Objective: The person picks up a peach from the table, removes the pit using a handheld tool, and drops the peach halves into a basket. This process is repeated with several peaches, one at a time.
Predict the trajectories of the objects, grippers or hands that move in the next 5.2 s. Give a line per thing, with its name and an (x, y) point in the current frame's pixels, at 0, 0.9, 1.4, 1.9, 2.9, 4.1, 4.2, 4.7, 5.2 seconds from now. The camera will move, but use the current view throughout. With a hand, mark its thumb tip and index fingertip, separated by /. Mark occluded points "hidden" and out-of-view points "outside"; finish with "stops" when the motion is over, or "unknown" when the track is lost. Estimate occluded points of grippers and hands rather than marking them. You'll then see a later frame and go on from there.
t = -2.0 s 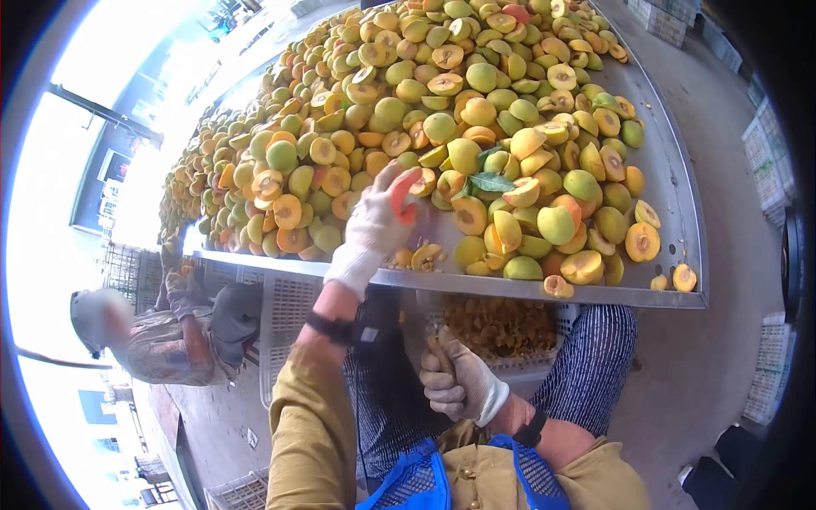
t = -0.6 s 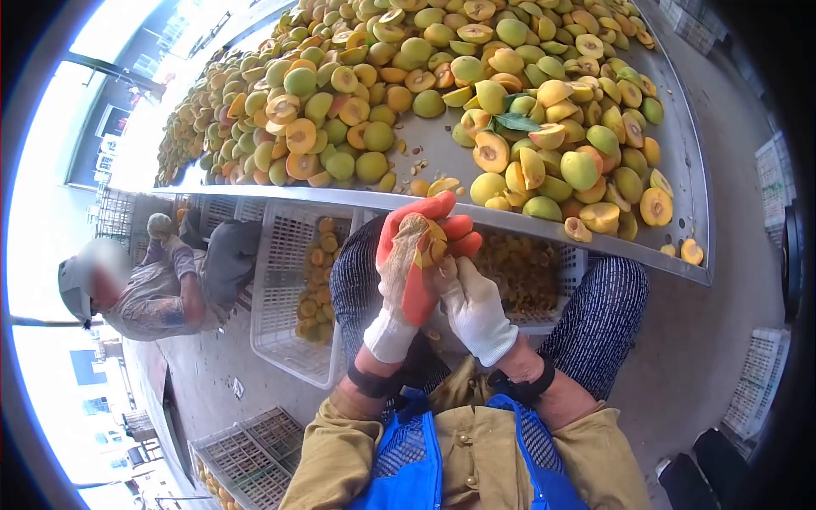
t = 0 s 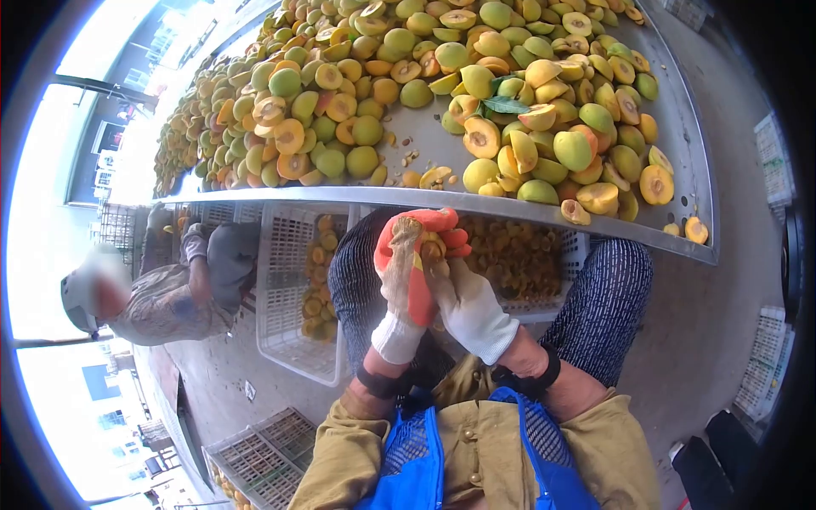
pitting tool with wooden handle: (437, 265) (444, 258) (448, 254) (468, 243) (454, 236) hidden hidden hidden hidden
yellow peach half: (481, 136) (481, 136) (481, 136) (474, 148) (441, 215) (445, 213) (445, 211) (451, 215) hidden
left hand: (408, 224)/(439, 221) (436, 235)/(459, 229) (409, 149)/(415, 113) (473, 149)/(471, 126) (403, 200)/(431, 177) (450, 207)/(460, 197) (450, 207)/(459, 196) (451, 209)/(458, 188) (454, 222)/(457, 197)
right hand: (433, 271)/(436, 264) (450, 257)/(446, 306) (459, 244)/(453, 273) (480, 230)/(456, 259) (447, 244)/(450, 250) (454, 244)/(433, 250) (453, 245)/(434, 247) (462, 232)/(436, 276) (465, 235)/(440, 287)

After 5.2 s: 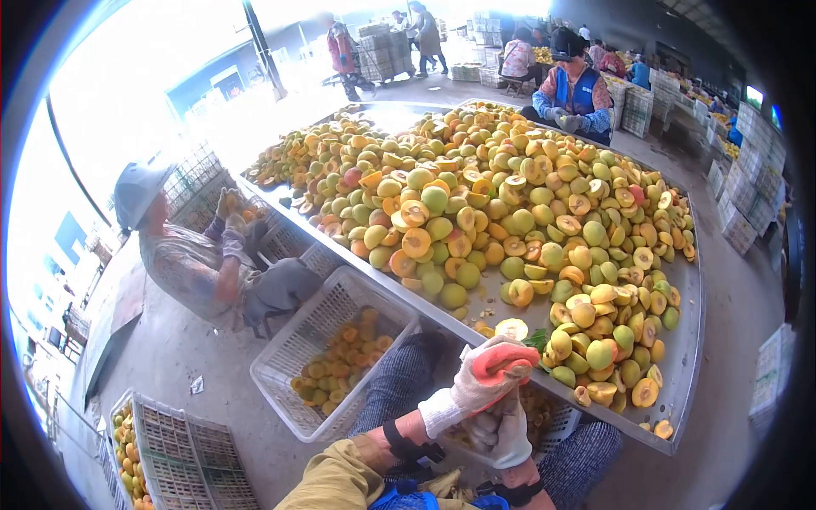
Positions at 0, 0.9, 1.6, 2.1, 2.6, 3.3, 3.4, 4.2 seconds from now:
yellow peach half: hidden hidden hidden (532, 372) (536, 373) (511, 384) (506, 387) hidden
left hand: (530, 369)/(532, 356) (526, 364)/(533, 356) (533, 370)/(535, 364) (526, 355)/(535, 360) (537, 355)/(542, 364) (516, 368)/(523, 378) (508, 362)/(519, 378) (536, 303)/(546, 283)
right hand: (518, 381)/(484, 406) (518, 382)/(490, 400) (512, 387)/(484, 406) (503, 388)/(489, 390) (529, 380)/(500, 411) (501, 393)/(478, 427) (496, 394)/(476, 428) (527, 382)/(500, 393)

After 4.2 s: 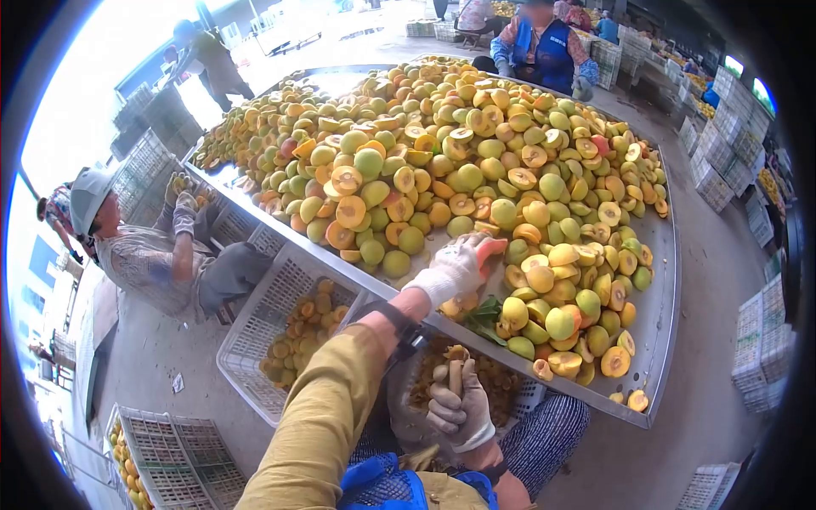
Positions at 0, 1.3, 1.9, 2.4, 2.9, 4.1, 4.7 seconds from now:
pitting tool with wooden handle: (455, 371) (470, 360) (487, 348) (483, 344) (453, 360) hidden hidden
yellow peach half: (486, 259) (432, 336) (451, 342) (446, 332) (446, 342) (444, 365) hidden
left hand: (485, 268)/(495, 246) (420, 308)/(448, 305) (439, 319)/(466, 311) (433, 312)/(460, 309) (436, 324)/(461, 322) (451, 351)/(463, 351) (470, 368)/(474, 374)
right hand: (476, 360)/(444, 376) (473, 366)/(448, 377) (494, 350)/(471, 360) (486, 352)/(465, 367) (446, 360)/(450, 365) (443, 381)/(429, 409) (448, 385)/(440, 415)

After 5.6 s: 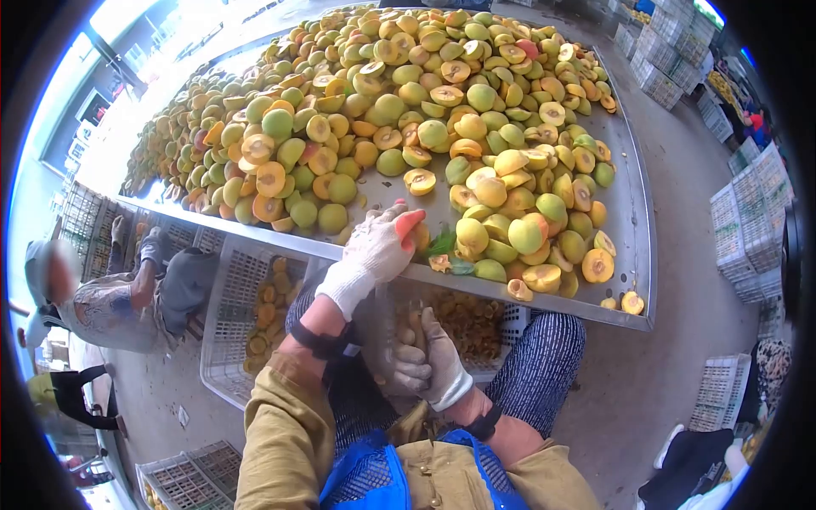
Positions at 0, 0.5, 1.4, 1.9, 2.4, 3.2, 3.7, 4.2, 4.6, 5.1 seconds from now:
pitting tool with wooden handle: (416, 324) (498, 273) (448, 297) (419, 315) (413, 321) (403, 311) (393, 314) hidden hidden hidden
yellow peach half: (416, 235) (417, 237) (415, 297) (416, 301) (413, 308) (404, 301) (408, 300) (406, 299) (423, 293) (446, 296)
left hand: (398, 233)/(410, 211) (417, 240)/(435, 219) (400, 280)/(420, 255) (403, 289)/(418, 268) (401, 295)/(417, 279) (386, 291)/(401, 267) (402, 285)/(418, 279) (402, 290)/(414, 271) (417, 281)/(431, 268) (449, 283)/(461, 277)
right hand: (431, 307)/(412, 338) (492, 277)/(472, 295) (433, 308)/(441, 312) (410, 320)/(422, 323) (405, 326)/(412, 328) (398, 314)/(395, 318) (394, 315)/(381, 320) (404, 315)/(387, 344) (415, 311)/(394, 321) (421, 318)/(402, 328)

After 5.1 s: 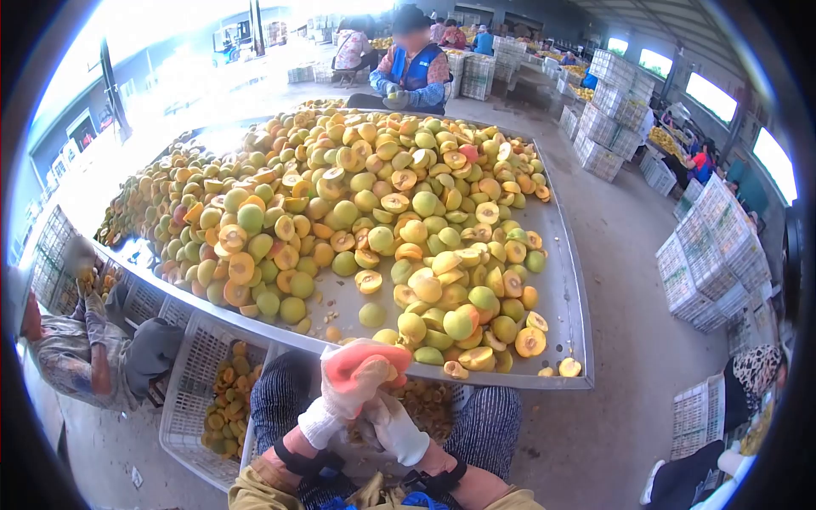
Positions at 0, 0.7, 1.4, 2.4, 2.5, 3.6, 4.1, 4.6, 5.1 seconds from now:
pitting tool with wooden handle: hidden hidden (367, 402) hidden hidden (343, 420) (395, 347) (386, 371) (349, 397)
yellow peach half: (386, 371) (290, 372) (221, 366) hidden hidden hidden hidden hidden hidden
yellow peach half: (369, 282) (369, 282) (369, 282) (369, 282) (369, 282) (370, 282) (372, 346) (345, 380) (344, 382)
left hand: (388, 360)/(398, 357) (388, 369)/(399, 363) (201, 352)/(218, 339) (228, 440)/(231, 439) (225, 436)/(229, 435) (348, 293)/(361, 277) (351, 356)/(379, 333) (346, 380)/(352, 354) (329, 372)/(351, 359)
right hand: (368, 391)/(353, 401) (373, 390)/(369, 420) (364, 400)/(370, 417) (375, 425)/(383, 425) (368, 424)/(377, 426) (337, 424)/(349, 422) (387, 355)/(380, 356) (372, 381)/(373, 378) (346, 402)/(355, 405)

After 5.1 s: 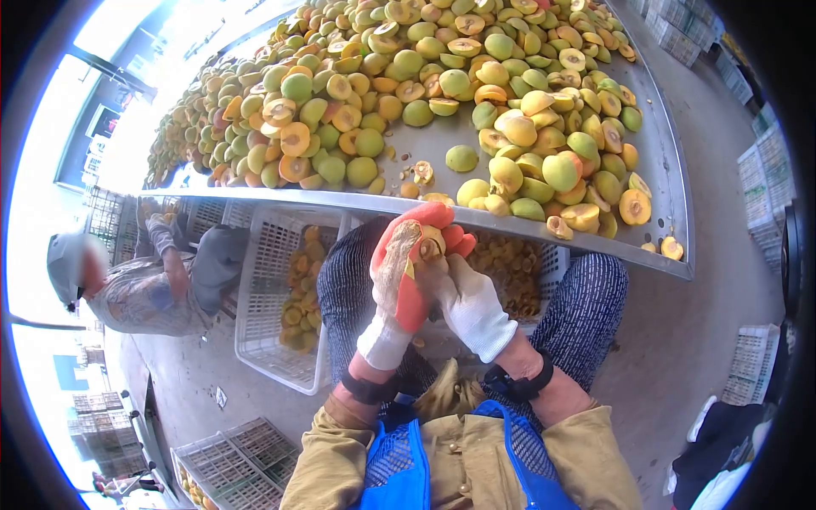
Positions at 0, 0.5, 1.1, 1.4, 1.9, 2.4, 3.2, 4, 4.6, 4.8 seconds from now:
pitting tool with wooden handle: (435, 263) (443, 271) (454, 289) (454, 285) (462, 272) (453, 259) (472, 243) (461, 257) hidden hidden
green-skinned peach half: (462, 158) (462, 158) (462, 158) (462, 158) (462, 158) (451, 151) (458, 225) (455, 237) (459, 248) hidden
left hand: (409, 229)/(435, 211) (429, 232)/(456, 229) (401, 218)/(434, 230) (324, 225)/(318, 209) (456, 201)/(472, 191) (459, 153)/(464, 133) (444, 204)/(465, 192) (452, 217)/(469, 212) (447, 219)/(465, 232) (465, 218)/(475, 239)
right hand: (431, 269)/(441, 274) (437, 277)/(438, 273) (476, 272)/(470, 326) (460, 266)/(447, 301) (465, 259)/(448, 291) (451, 265)/(444, 277) (465, 247)/(464, 257) (456, 261)/(439, 259) (460, 265)/(442, 273) (482, 255)/(472, 295)

